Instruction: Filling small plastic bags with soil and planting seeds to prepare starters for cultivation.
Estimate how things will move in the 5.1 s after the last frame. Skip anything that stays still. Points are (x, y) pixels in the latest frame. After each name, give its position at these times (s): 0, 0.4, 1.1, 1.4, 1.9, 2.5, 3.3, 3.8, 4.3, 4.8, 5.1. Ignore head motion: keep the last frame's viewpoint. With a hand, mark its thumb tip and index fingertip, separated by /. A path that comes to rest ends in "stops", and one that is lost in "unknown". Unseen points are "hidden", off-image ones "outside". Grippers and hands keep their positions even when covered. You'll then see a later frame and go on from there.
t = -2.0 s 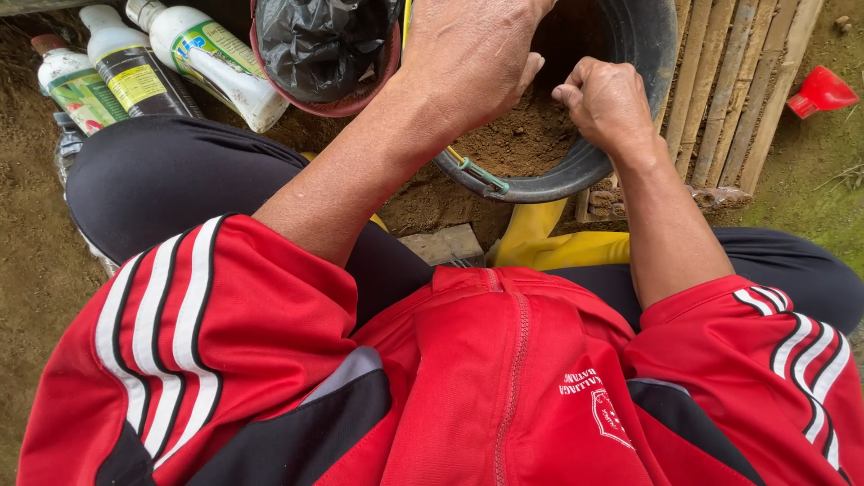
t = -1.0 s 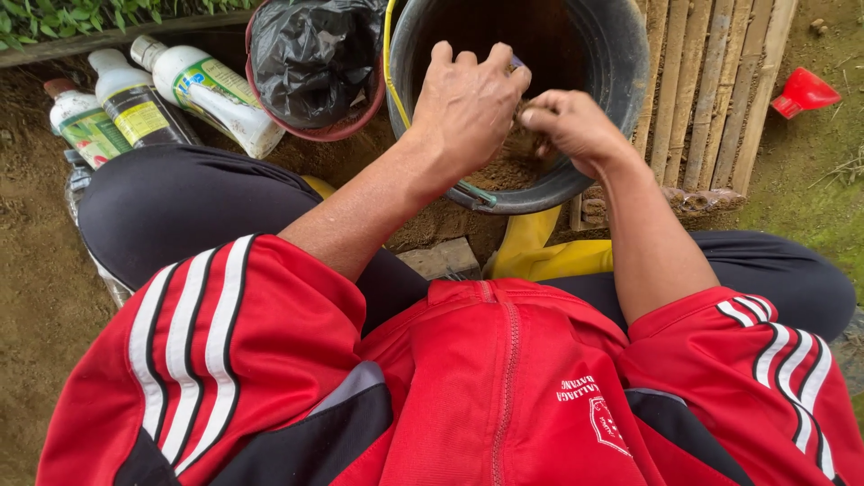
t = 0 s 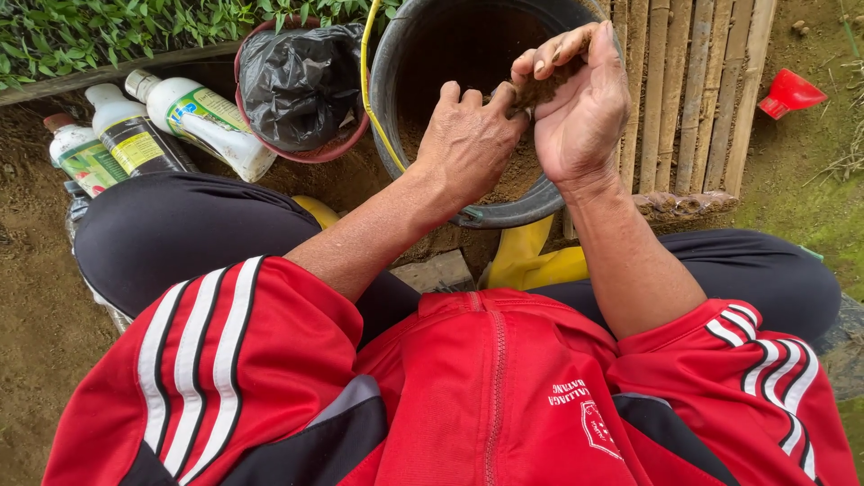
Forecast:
small clear plastic seedling bag: (514, 108) (515, 105) (490, 93) (491, 97) (492, 95) (483, 98) (485, 99) (476, 93) (473, 104) (486, 101) (484, 97)
left hand: (490, 136)/(506, 134) (488, 134)/(504, 122) (480, 126)/(489, 109) (480, 126)/(484, 125) (484, 125)/(494, 111) (477, 130)/(481, 126) (481, 133)/(486, 117) (467, 126)/(471, 123) (456, 134)/(472, 117) (474, 144)/(485, 115) (473, 128)/(484, 117)
right hand: (608, 28)/(565, 61) (593, 44)/(561, 48) (491, 178)/(481, 172) (525, 99)/(511, 84) (497, 160)/(507, 154) (532, 111)/(518, 97) (538, 111)/(499, 94) (547, 131)/(544, 103) (473, 287)/(476, 248) (525, 249)/(523, 216) (495, 288)/(492, 245)

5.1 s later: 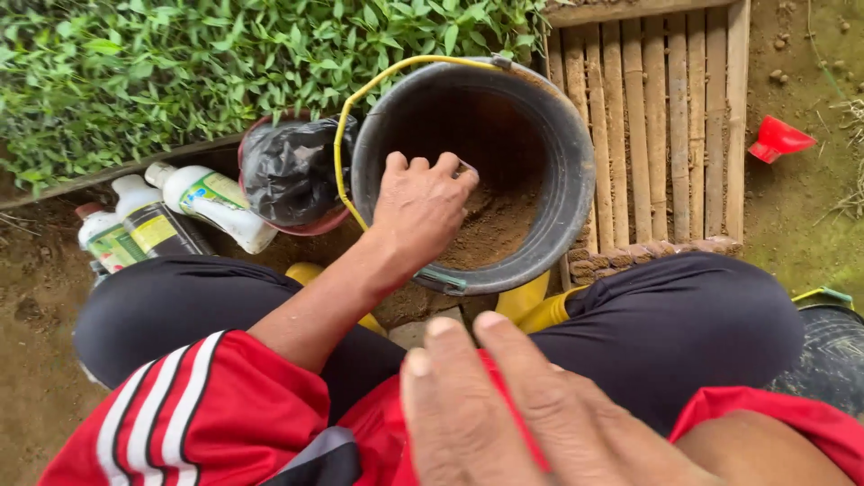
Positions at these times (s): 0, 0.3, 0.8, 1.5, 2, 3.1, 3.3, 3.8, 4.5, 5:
small clear plastic seedling bag: (460, 169) (461, 171) (447, 164) (428, 159) (449, 157) (472, 147) (468, 159) (472, 167) (470, 164) (465, 149)
left hand: (451, 198)/(462, 186) (448, 203)/(462, 192) (439, 196)/(449, 183) (439, 191)/(442, 174) (451, 196)/(457, 187) (435, 110)/(447, 143) (444, 115)/(475, 175) (454, 113)/(480, 175) (474, 132)/(480, 160) (461, 120)/(471, 150)
right hand: (418, 397)/(415, 353) (529, 230)/(549, 240) (461, 239)/(481, 217) (497, 179)/(485, 168) (485, 162)/(443, 126) (462, 162)/(453, 143) (463, 175)/(448, 151) (458, 184)/(446, 160) (466, 182)/(451, 157) (487, 157)/(482, 101)

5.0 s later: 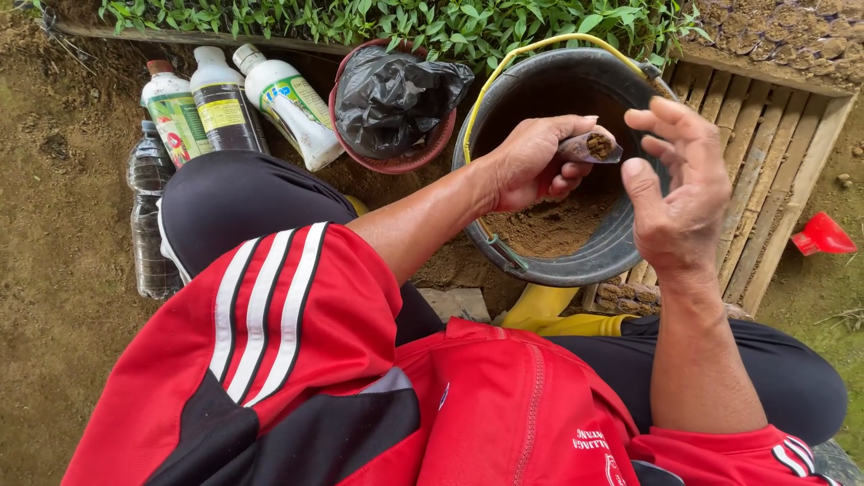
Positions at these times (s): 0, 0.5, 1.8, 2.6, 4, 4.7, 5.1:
small clear plastic seedling bag: (590, 147) (584, 145) (577, 152) (576, 154) (583, 162) (586, 180) (587, 185)
left hand: (598, 118)/(596, 149) (598, 114)/(603, 136) (584, 98)/(585, 148) (579, 104)/(581, 146) (600, 118)/(600, 166) (603, 100)/(620, 208) (604, 98)/(605, 199)
right hand: (631, 162)/(654, 108) (659, 169)/(645, 123) (508, 238)/(513, 228) (647, 136)/(623, 128) (653, 174)/(612, 129) (584, 189)/(582, 157) (565, 203)/(576, 161)

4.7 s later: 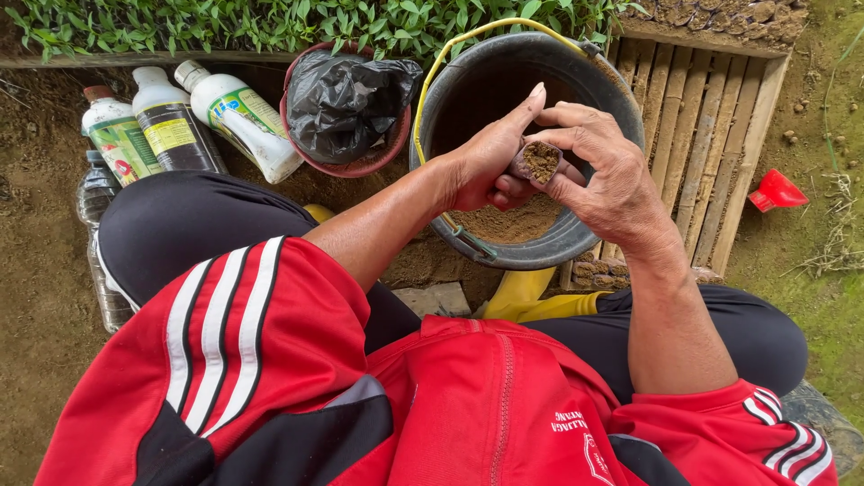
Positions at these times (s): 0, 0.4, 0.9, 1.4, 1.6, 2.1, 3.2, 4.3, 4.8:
small clear plastic seedling bag: (537, 162) (538, 166) (535, 170) (540, 175) (541, 175) (530, 190) (780, 237) (668, 264) (666, 260)
left hand: (543, 82)/(574, 186) (543, 80)/(558, 179) (544, 83)/(564, 187) (542, 91)/(536, 191) (537, 92)/(552, 198) (551, 116)/(561, 209) (574, 125)/(557, 142) (526, 136)/(519, 147) (537, 137)/(528, 148)
right hand: (536, 171)/(530, 140) (519, 187)/(525, 144) (526, 187)/(531, 153) (522, 185)/(531, 159) (530, 184)/(536, 156) (525, 203)/(533, 180) (781, 244)/(783, 246) (688, 283)/(668, 253) (680, 281)/(667, 251)

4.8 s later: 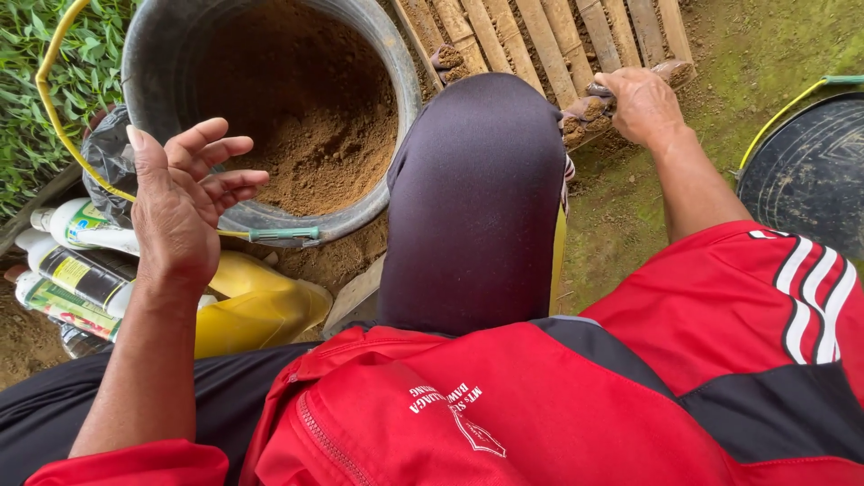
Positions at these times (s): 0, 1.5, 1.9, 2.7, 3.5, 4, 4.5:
small clear plastic seedling bag: (602, 92) (618, 78) (606, 88) stops
left hand: (135, 138)/(228, 125) (168, 141)/(251, 134) stops
right hand: (630, 105)/(598, 80) (632, 67)/(624, 74) (622, 85)/(616, 87) (653, 99)/(601, 76) (646, 99)/(616, 89) (630, 101)/(601, 81) (629, 99)/(600, 84)

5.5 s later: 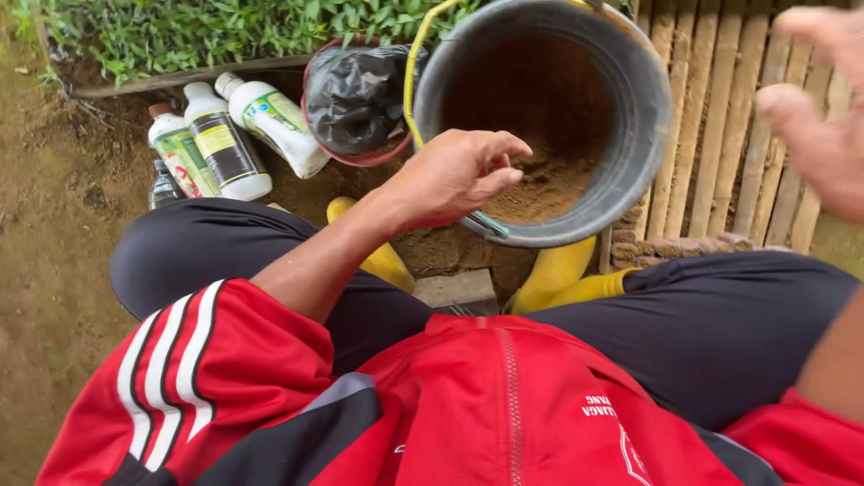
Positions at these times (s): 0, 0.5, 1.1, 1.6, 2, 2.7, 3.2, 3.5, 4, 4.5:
small clear plastic seedling bag: hidden hidden (526, 107) (551, 98) (551, 90) (553, 99) (563, 88) (566, 89) (555, 83) (521, 78)
left hand: (518, 173)/(531, 153) (468, 85)/(477, 83) (493, 93)/(501, 82) (532, 99)/(536, 108) (535, 88)/(539, 99) (535, 89)/(544, 101) (547, 81)/(558, 70) (548, 82)/(557, 72) (539, 71)/(550, 69) (517, 118)/(525, 77)

